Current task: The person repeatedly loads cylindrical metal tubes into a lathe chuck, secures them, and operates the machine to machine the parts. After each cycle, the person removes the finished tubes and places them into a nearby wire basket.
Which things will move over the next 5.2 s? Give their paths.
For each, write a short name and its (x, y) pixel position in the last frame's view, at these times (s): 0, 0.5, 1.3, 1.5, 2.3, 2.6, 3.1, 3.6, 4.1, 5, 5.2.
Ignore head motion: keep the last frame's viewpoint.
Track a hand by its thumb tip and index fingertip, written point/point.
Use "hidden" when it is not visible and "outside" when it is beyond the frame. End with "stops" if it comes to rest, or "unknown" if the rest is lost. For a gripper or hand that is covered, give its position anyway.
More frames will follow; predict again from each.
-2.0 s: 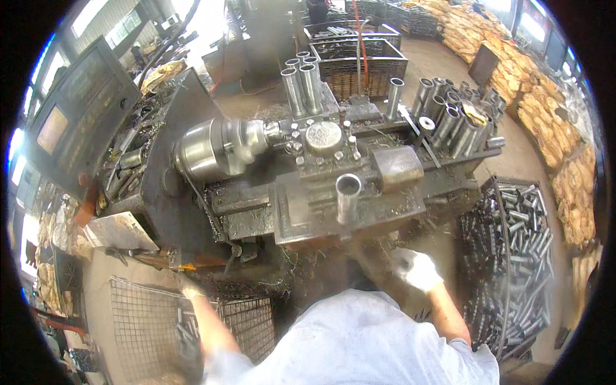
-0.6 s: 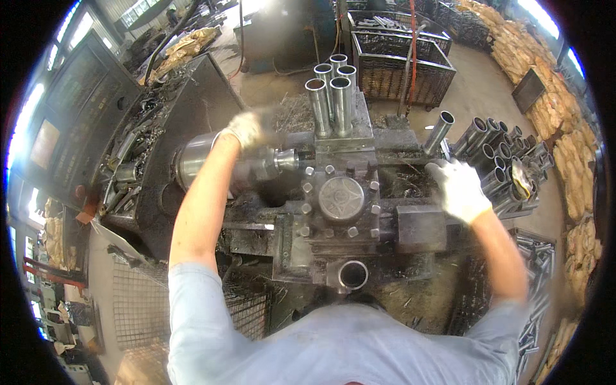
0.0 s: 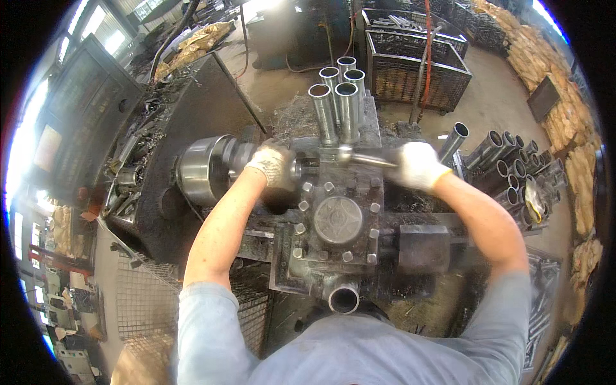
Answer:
steel plug gauge with dark handle: (371, 159) (324, 170) (323, 165) (323, 168) (321, 170) (321, 169) (369, 155) (321, 146) (332, 152) (325, 168) (410, 167)
left hand: (293, 189)/(287, 163) (291, 172)/(287, 164) (289, 174)/(288, 162) (287, 173)/(287, 162) (284, 172)/(288, 154) (287, 173)/(291, 153) (287, 175)/(290, 156) (299, 147)/(300, 127) (298, 159)/(281, 130) (287, 171)/(290, 162) (282, 180)/(287, 162)
right hand: (389, 171)/(393, 165) (347, 182)/(345, 172) (346, 173)/(350, 163) (345, 176)/(346, 167) (342, 174)/(335, 162) (343, 175)/(340, 165) (386, 169)/(388, 158) (355, 156)/(353, 146) (361, 155)/(360, 150) (351, 181)/(351, 172) (436, 177)/(438, 172)

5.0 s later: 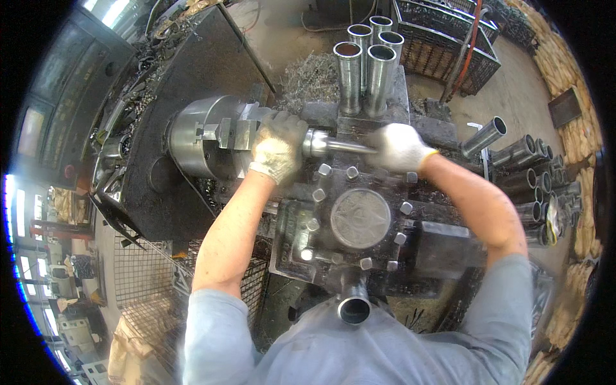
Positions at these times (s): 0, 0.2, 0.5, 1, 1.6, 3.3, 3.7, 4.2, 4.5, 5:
steel plug gauge with dark handle: (345, 146) (440, 156) (478, 212) hidden hidden (507, 216) stops
flared steel tube: (308, 142) (308, 142) (308, 142) (298, 139) (325, 123) (351, 298) stops
flared steel tube: (353, 300) (353, 300) (353, 300) (353, 300) (353, 300) (261, 292) (252, 265) (244, 277) (297, 135) (307, 138)
left hand: (296, 141)/(300, 130) (289, 150)/(296, 129) (301, 147)/(307, 118) (214, 132)/(216, 96) (226, 133)/(210, 93) (240, 263)/(262, 252) (227, 230)/(258, 233) (271, 218)/(299, 212) (256, 218)/(256, 207) (203, 262)/(211, 262)
right hand: (369, 160)/(370, 149) (462, 170)/(464, 164) (491, 203)/(491, 200) (313, 156)/(324, 133) (375, 127)/(377, 108) (362, 296)/(374, 276) (303, 257)/(309, 243) (254, 318)/(266, 272) (352, 144)/(341, 105) (334, 155)/(336, 128)

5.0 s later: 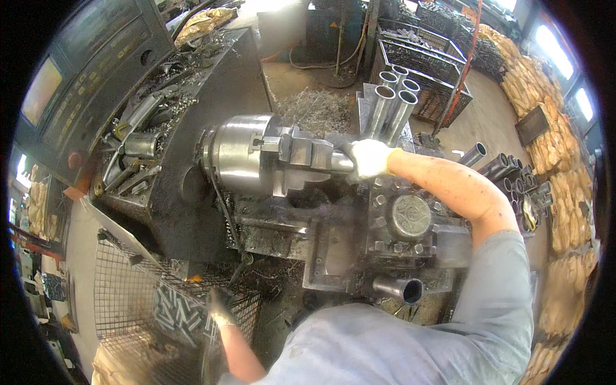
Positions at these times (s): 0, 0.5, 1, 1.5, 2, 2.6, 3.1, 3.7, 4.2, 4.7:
flared steel tube: (398, 289) (398, 289) (398, 289) (398, 289) (399, 290) outside outside stops
left hand: (207, 289)/(215, 289) (181, 279)/(189, 283) (171, 276)/(158, 280) (116, 131)/(96, 112) (292, 343)/(287, 339) outside outside outside unknown
right hand: (358, 178)/(356, 156) (340, 175)/(335, 154) (461, 194)/(461, 178) (463, 292)/(466, 282) (408, 286)/(413, 259) outside outside outside outside outside

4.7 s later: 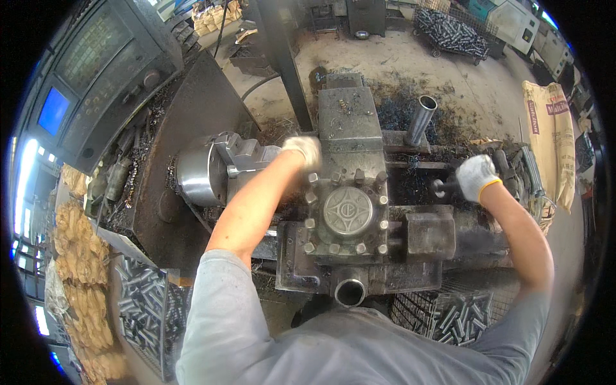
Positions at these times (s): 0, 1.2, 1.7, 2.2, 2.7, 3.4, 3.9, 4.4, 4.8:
steel plug gauge with dark handle: (446, 188) (324, 169) (326, 165) (326, 166) (327, 165) (326, 165) (344, 137) stops
left hand: (320, 160)/(311, 157) (289, 168)/(289, 160) (288, 167)/(290, 160) (290, 166)/(291, 159) (291, 172)/(290, 159) (289, 168)/(290, 161) (290, 175)/(290, 157) (273, 196)/(260, 154) (233, 200)/(222, 176)
right hand: (467, 187)/(467, 182) (347, 177)/(345, 167) (352, 173)/(347, 164) (351, 171)/(353, 164) (351, 173)/(351, 164) (354, 170)/(348, 164) (363, 151)/(365, 142) (352, 154)/(356, 137) (357, 154)/(362, 139)

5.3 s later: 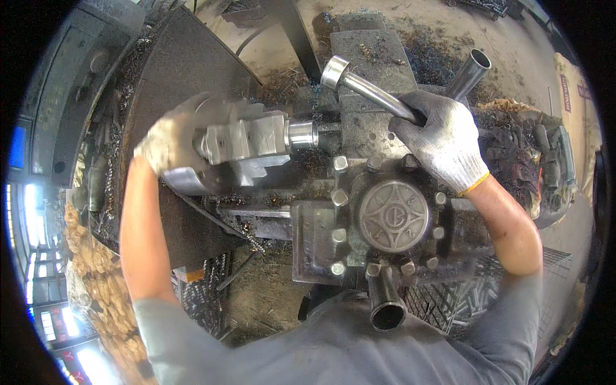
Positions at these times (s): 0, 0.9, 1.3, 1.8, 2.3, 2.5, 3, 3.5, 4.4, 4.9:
steel plug gauge with dark handle: (372, 92) (370, 95) (367, 95) (367, 94) (367, 96) (367, 96) (365, 98) (368, 97) (362, 122) (349, 134)
left hand: (204, 164)/(216, 119) (317, 176)/(311, 138) (315, 172)/(312, 142) (320, 178)/(312, 141) (288, 151)/(289, 138) (305, 164)/(312, 142) (310, 164)/(310, 155) (310, 161)/(314, 147) (249, 157)/(236, 142) (251, 151)/(238, 145)
right hand: (400, 121)/(402, 103) (396, 124)/(396, 102) (395, 120)/(392, 106) (396, 122)/(390, 105) (396, 127)/(396, 106) (396, 127)/(396, 106) (395, 127)/(396, 107) (397, 128)/(397, 108) (391, 133)/(391, 121) (377, 143)/(370, 128)

